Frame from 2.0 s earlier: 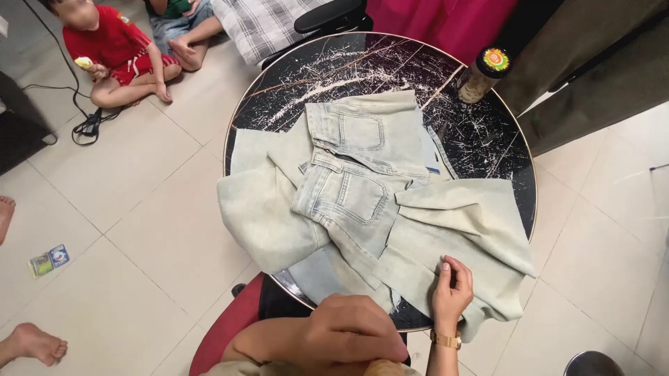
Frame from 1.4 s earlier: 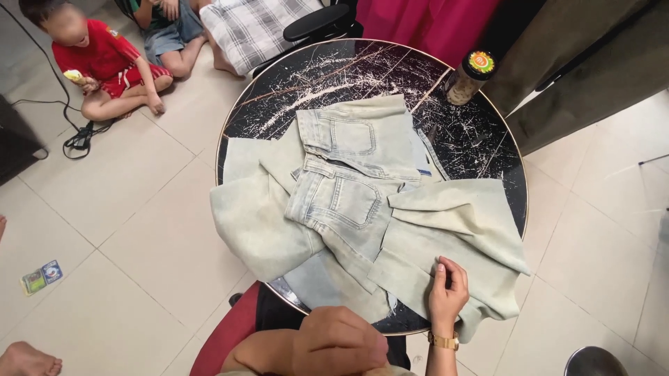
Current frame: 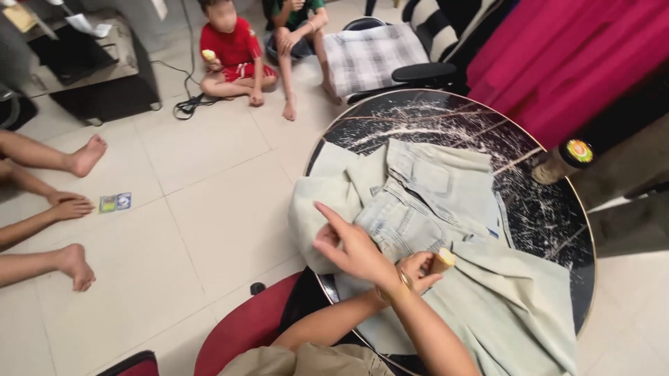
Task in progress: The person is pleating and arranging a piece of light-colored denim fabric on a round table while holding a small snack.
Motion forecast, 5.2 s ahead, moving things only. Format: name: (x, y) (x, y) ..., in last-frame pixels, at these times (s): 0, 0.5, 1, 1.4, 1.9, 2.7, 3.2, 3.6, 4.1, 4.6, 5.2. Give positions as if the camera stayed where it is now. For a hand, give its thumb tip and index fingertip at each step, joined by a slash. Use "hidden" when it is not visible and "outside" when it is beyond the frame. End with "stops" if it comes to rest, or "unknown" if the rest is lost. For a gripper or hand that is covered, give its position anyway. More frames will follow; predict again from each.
ice cream cone: (442, 261) (445, 274) (446, 265) (451, 261) (466, 268) stops
left hand: (441, 277)/(436, 258) (434, 276)/(431, 256) (443, 280)/(439, 264) (452, 277)/(446, 261) (465, 283)/(460, 268) stops
right hand: (316, 244)/(316, 201) (222, 298)/(208, 253) (326, 326)/(311, 312) (432, 335)/(418, 315) (448, 339)/(435, 317) (450, 336)/(436, 316) (453, 337)/(437, 316) stops

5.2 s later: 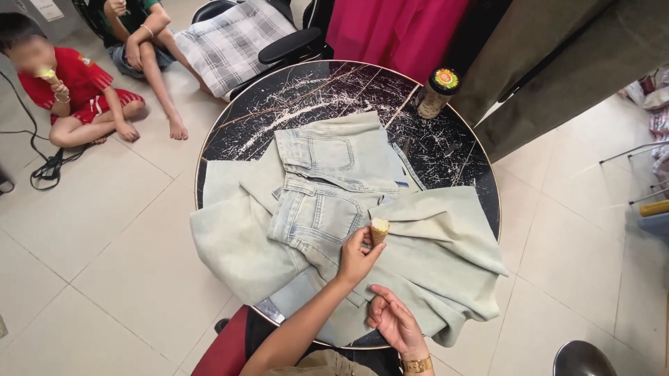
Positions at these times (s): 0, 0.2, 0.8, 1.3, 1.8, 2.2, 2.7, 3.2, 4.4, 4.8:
ice cream cone: (378, 231) (379, 230) (380, 229) (396, 270) (422, 324) (420, 351) (413, 372) (414, 373) (401, 319) (415, 341)
left hand: (383, 244)/(375, 230) (383, 245)/(375, 230) (383, 243)/(377, 228) (400, 285)/(390, 264) (419, 332)/(415, 314) (413, 357)/(414, 341) (406, 375)/(409, 363) (405, 375)/(409, 363) (400, 331)/(396, 312) (422, 358)/(409, 329)
right hand: (390, 301)/(370, 287) (391, 301)/(371, 286) (391, 299)/(372, 284) (391, 302)/(377, 287) (416, 325)/(405, 312) (433, 341)/(422, 312) (424, 352)/(411, 322) (423, 352)/(410, 322) (421, 346)/(408, 319) (423, 342)/(408, 317)

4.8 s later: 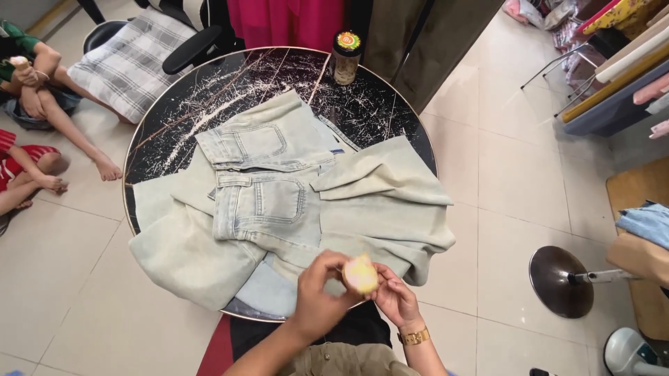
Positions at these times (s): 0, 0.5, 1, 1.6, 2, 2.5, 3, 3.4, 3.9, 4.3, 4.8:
ice cream cone: (360, 276) hidden hidden hidden (362, 366) (302, 245) (321, 248) (325, 249) (325, 248) (325, 247) (302, 249)
pale denim fabric panel: (382, 207) (382, 207) (382, 207) (382, 207) (382, 207) (382, 207) (382, 207) (382, 207) (375, 207) (377, 195) (376, 186)
left hand: (371, 288)/(351, 266) outside outside outside (370, 370)/(362, 340) (317, 251)/(300, 242) (332, 254)/(317, 244) (334, 255)/(321, 244) (333, 254)/(321, 242) (333, 254)/(321, 242) (317, 251)/(299, 244)
right hand: (387, 283)/(371, 266) (388, 282)/(372, 265) (386, 281)/(370, 266) (385, 282)/(369, 265) (386, 283)/(369, 266) (383, 268)/(365, 245) (363, 209)/(361, 193) (373, 167)/(373, 157) (401, 156)/(414, 150) (431, 149)/(444, 142) (348, 221)/(349, 208)

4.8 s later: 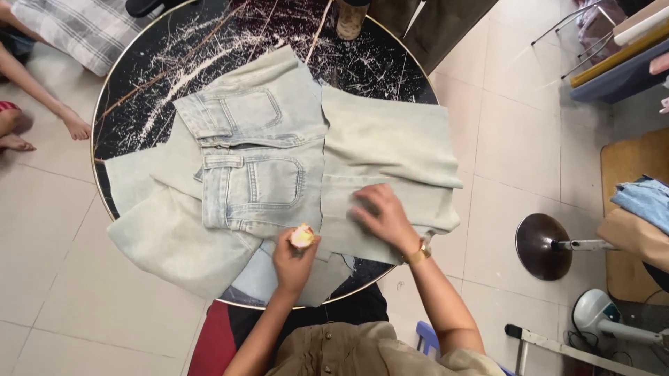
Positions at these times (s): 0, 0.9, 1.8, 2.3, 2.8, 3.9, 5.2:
ice cream cone: (302, 238) (288, 242) (295, 240) (298, 234) (294, 231) (325, 247) (323, 251)
left hand: (319, 240)/(300, 232) (308, 243)/(286, 237) (314, 241)/(292, 234) (318, 238)/(297, 230) (313, 235)/(294, 229) (341, 258)/(328, 244) (339, 262)/(326, 247)
right hand: (353, 210)/(355, 195) (339, 236)/(339, 219) (337, 231)/(335, 224) (332, 225)/(330, 220) (339, 241)/(343, 230) (343, 230)/(340, 229) (348, 212)/(350, 210)

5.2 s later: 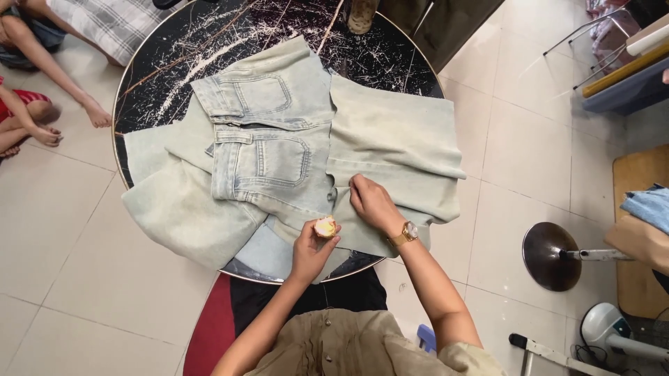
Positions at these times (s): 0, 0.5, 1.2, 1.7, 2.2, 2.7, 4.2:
ice cream cone: (325, 228) (324, 227) (335, 212) (338, 211) (323, 209) (321, 203) (326, 197)
left hand: (340, 239)/(328, 224) (339, 237)/(327, 224) (344, 222)/(332, 208) (344, 224)/(334, 207) (336, 221)/(325, 206) (339, 213)/(325, 198) (341, 209)/(329, 195)
right hand: (351, 191)/(353, 190) (343, 209)/(346, 210) (385, 213)/(384, 208) (397, 219)/(403, 208) (393, 218)/(394, 211) (352, 205)/(350, 205) (349, 181)/(351, 184)

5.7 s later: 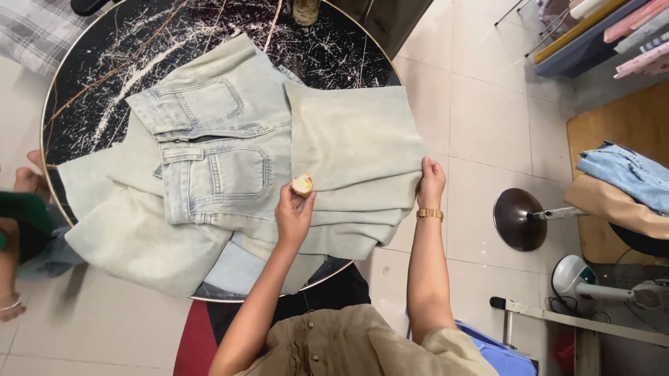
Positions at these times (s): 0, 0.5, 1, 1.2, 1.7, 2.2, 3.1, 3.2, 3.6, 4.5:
ice cream cone: (302, 186) (302, 186) (302, 188) (302, 186) (302, 188) (296, 183) (301, 156) stops
pale denim fabric panel: (355, 169) (355, 172) (361, 170) (361, 170) (361, 171) (362, 172) (355, 177) stops
left hand: (314, 195)/(299, 183) (313, 195)/(298, 183) (312, 196)/(297, 184) (312, 196)/(297, 185) (313, 196)/(297, 185) (313, 191)/(298, 181) (312, 165)/(296, 155) stops
right hand: (429, 157)/(426, 159) (420, 159)/(429, 153) (309, 148)/(308, 135) (312, 144)/(313, 138) (314, 150)/(313, 143) (313, 160)/(308, 160) (409, 128)/(416, 131) (425, 122)/(427, 127) (418, 144)/(425, 135) (303, 142)/(302, 123)

